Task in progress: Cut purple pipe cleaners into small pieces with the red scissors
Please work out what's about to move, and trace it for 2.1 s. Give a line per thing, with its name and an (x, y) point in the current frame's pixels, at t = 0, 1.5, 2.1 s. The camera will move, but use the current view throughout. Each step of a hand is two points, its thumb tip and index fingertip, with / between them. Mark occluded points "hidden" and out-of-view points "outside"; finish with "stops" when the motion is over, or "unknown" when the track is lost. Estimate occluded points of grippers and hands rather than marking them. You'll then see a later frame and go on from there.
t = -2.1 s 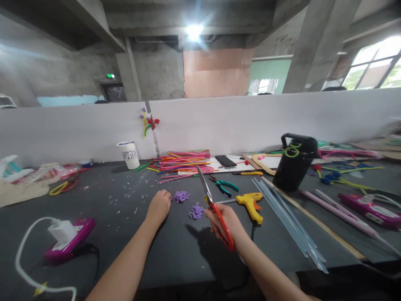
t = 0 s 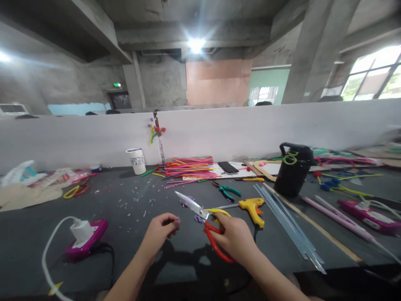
red-handled scissors: (207, 218) (209, 209) (218, 199)
small purple pipe cleaner piece: (178, 221) (197, 229) hidden
left hand: (180, 222)/(179, 224) (195, 229)/(197, 236) (177, 215)/(175, 228)
right hand: (208, 227)/(213, 224) (201, 228)/(200, 219) (202, 212)/(205, 206)

